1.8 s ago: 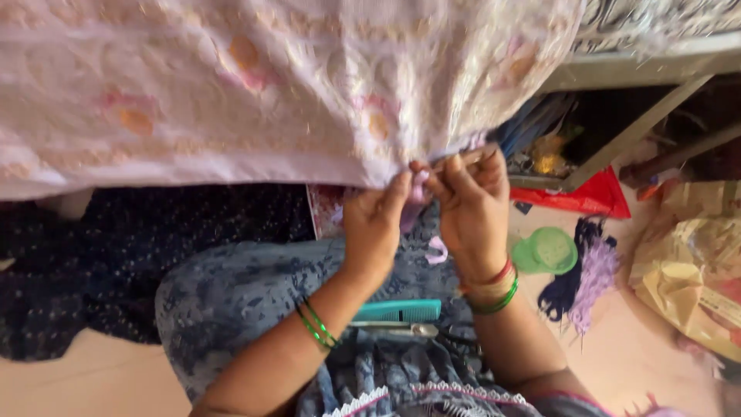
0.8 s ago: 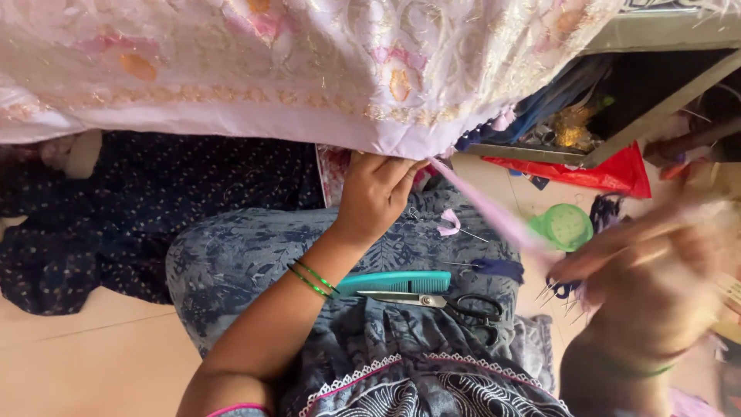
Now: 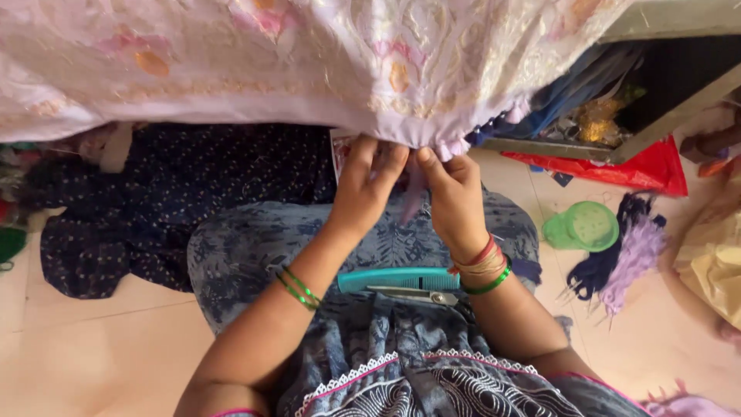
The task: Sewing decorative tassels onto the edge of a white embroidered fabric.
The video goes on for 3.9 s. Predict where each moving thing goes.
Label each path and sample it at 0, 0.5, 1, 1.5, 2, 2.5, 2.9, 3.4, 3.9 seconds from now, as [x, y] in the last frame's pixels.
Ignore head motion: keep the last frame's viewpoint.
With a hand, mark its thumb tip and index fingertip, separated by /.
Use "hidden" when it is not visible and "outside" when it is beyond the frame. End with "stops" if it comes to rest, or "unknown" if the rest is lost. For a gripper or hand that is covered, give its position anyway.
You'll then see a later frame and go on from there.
pale pink embroidered fabric: [318, 58] [417, 112] [427, 108] [329, 74] [326, 64] [325, 67] [320, 54] [337, 42] [330, 38]
lilac thread bundle with needle: [413, 191] [395, 162] [404, 159] [402, 181] [394, 190] [409, 164] [411, 159] [428, 188] [412, 209]
teal comb: [398, 279] [387, 275] [475, 158] [470, 158] [470, 170] [468, 192] [395, 284] stops
left hand: [403, 144]/[400, 139] [417, 130]/[422, 126] [418, 131]/[424, 128] [422, 131]/[429, 127] [419, 135]/[422, 131] [419, 138]/[422, 132] [415, 159]/[424, 173] [422, 175]/[427, 176] [423, 179]/[421, 172]
right hand: [422, 151]/[412, 154] [409, 267]/[406, 251] [490, 182]/[495, 173] [486, 168]/[473, 152] [479, 178]/[468, 166] [477, 198]/[461, 180] [433, 209]/[427, 184] [438, 176]/[425, 178] [436, 154]/[424, 155]

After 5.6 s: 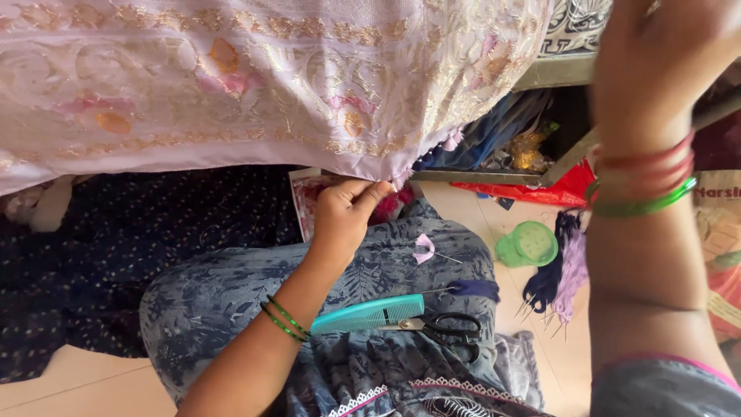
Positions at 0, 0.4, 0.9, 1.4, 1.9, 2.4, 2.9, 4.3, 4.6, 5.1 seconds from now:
pale pink embroidered fabric: [272, 81] [286, 89] [275, 106] [277, 127] [295, 136] [291, 136] [281, 104] [281, 108] [291, 113] [281, 106]
lilac thread bundle with needle: hidden [400, 261] [376, 199] [401, 258] [383, 212] [383, 211] [362, 229] [353, 224] [339, 207] [355, 228]
thin pale binding thread: hidden [387, 225] [367, 237] [347, 248] [343, 247] [354, 242] [380, 211] [372, 187] [370, 194] [364, 189]
left hand: [387, 186]/[386, 187] [398, 199]/[404, 203] [364, 185]/[373, 186] [376, 192]/[387, 192] [372, 194]/[387, 195] [374, 195]/[388, 198] [380, 200]/[383, 206] [361, 192]/[366, 187] [365, 196]/[364, 193] [361, 190]/[359, 190]
right hand: outside/[649, 1] [395, 262]/[388, 251] [575, 194]/[565, 203] [382, 240]/[381, 221] [387, 237]/[393, 220] [376, 253]/[384, 225] [408, 207]/[388, 201] [383, 193]/[383, 182] [388, 205]/[377, 204] [359, 180]/[357, 166]

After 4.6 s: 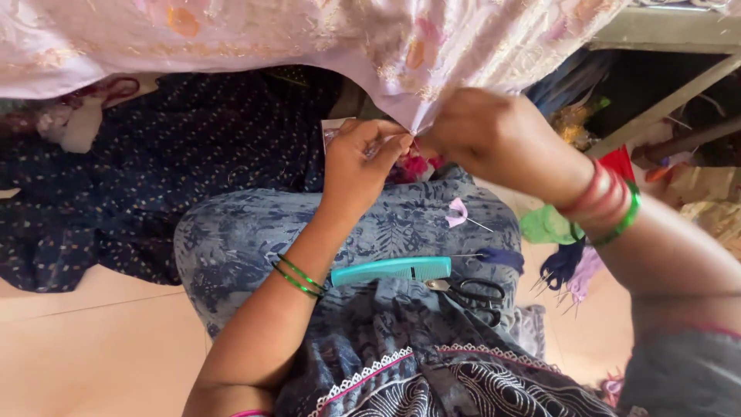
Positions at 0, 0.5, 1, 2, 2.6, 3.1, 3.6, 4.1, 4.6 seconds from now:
pale pink embroidered fabric: [336, 35] [322, 28] [334, 35] [318, 39] [314, 21] [314, 15] [322, 8] [317, 15] [333, 37]
lilac thread bundle with needle: [375, 151] [386, 176] [380, 143] [403, 161] hidden hidden [421, 164] [417, 158] [425, 154]
thin pale binding thread: [415, 137] [408, 131] [402, 126] [396, 130] hidden hidden hidden [414, 137] [420, 134]
left hand: [405, 140]/[404, 138] [400, 136]/[396, 136] [402, 139]/[397, 134] [376, 113]/[376, 129] [411, 143]/[401, 142] [415, 153]/[414, 147] [401, 142]/[397, 141] [407, 149]/[403, 145] [424, 162]/[418, 156]
right hand: [437, 149]/[426, 146] [406, 119]/[406, 103] [406, 109]/[389, 106] [413, 129]/[415, 135] [412, 127]/[418, 128] [450, 139]/[431, 126] [420, 148]/[404, 127] [441, 128]/[437, 121] [438, 146]/[445, 143]

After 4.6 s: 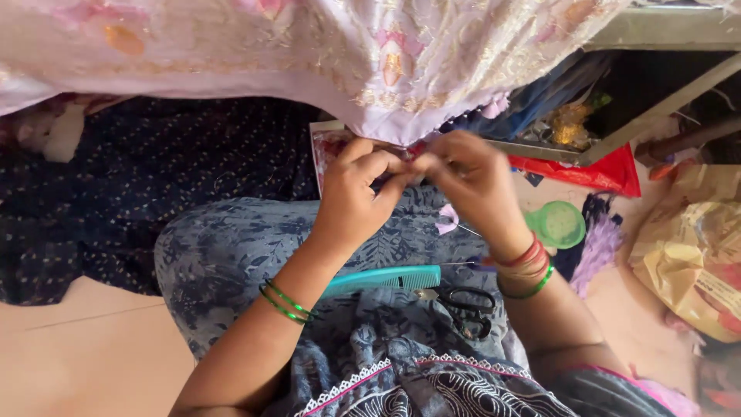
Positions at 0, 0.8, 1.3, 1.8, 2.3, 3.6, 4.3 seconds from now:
pale pink embroidered fabric: [310, 49] [305, 43] [304, 44] [301, 52] [293, 56] [302, 50] [303, 68]
thin pale binding thread: [401, 148] [411, 143] [398, 143] [401, 157] hidden [422, 154] [410, 140]
left hand: [408, 175]/[401, 170] [392, 135]/[388, 131] [374, 122]/[369, 124] [388, 144]/[381, 146] [402, 148]/[406, 141] [409, 159]/[404, 153] [399, 139]/[387, 145]
right hand: [423, 159]/[431, 156] [422, 158]/[426, 154] [419, 159]/[422, 152] [428, 154]/[436, 159] [434, 162]/[425, 155] [453, 149]/[464, 133] [452, 143]/[463, 144]

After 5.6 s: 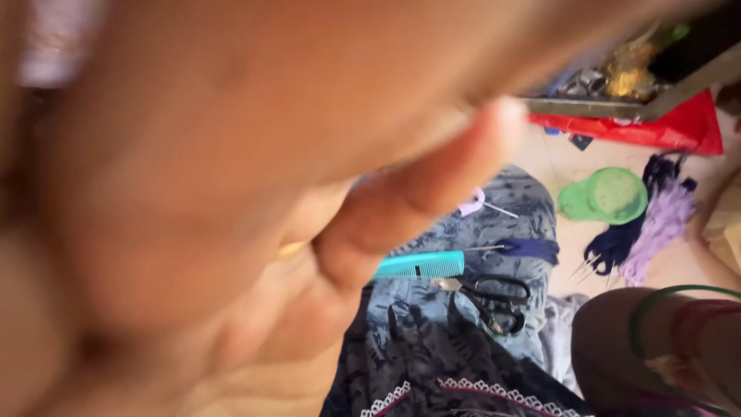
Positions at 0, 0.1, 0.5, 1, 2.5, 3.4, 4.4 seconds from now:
lilac thread bundle with needle: [411, 184] [411, 184] [411, 184] [430, 103] [427, 174] [418, 175] [363, 172]
black-handled scissors: [456, 286] [456, 286] [476, 298] [499, 312] [518, 206] [554, 148] [521, 226]
thin pale binding thread: hidden hidden [419, 82] [427, 92] [420, 132] hidden hidden
right hand: [652, 145]/[632, 129] [632, 146]/[619, 132] [447, 271]/[441, 263] [536, 357]/[527, 317] [556, 280]/[558, 270] [587, 219]/[619, 182] [551, 261]/[547, 238]

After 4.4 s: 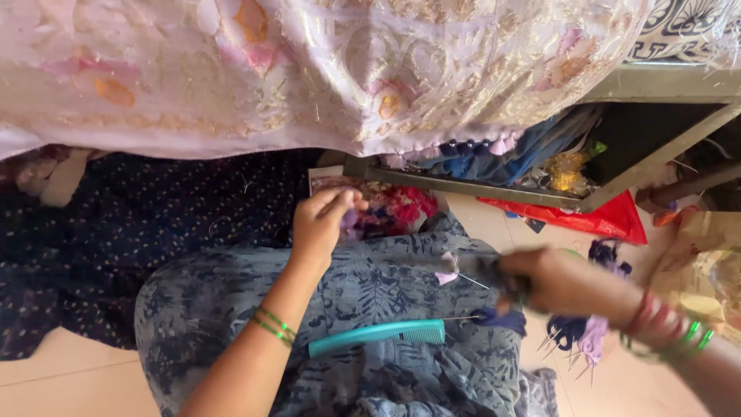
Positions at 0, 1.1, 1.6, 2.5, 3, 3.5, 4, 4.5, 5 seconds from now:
pale pink embroidered fabric: [310, 74] [310, 74] [310, 74] [310, 74] [310, 74] [310, 74] [310, 74] [343, 89] [332, 91]
lilac thread bundle with needle: [350, 218] [374, 236] [507, 197] [497, 301] stops
black-handled scissors: [477, 266] [426, 367] stops
navy thread bundle with needle: [500, 319] [500, 319] [500, 319] [516, 357] [487, 287] [447, 247] [477, 236] [427, 241] [399, 245]
left hand: [351, 193]/[358, 193] [371, 219]/[386, 224] [340, 228]/[323, 213] [314, 245]/[312, 243] [461, 310]/[458, 293] [417, 269]/[404, 234] [405, 219]/[394, 212] [413, 209]/[417, 200] [401, 218]/[404, 214]
right hand: [505, 301]/[501, 281] [430, 218]/[401, 212] [536, 212]/[550, 204] [461, 363]/[449, 342] [460, 282]/[459, 278] [492, 220]/[497, 210] [565, 191]/[573, 180] [431, 221]/[423, 212] [420, 219]/[416, 211]

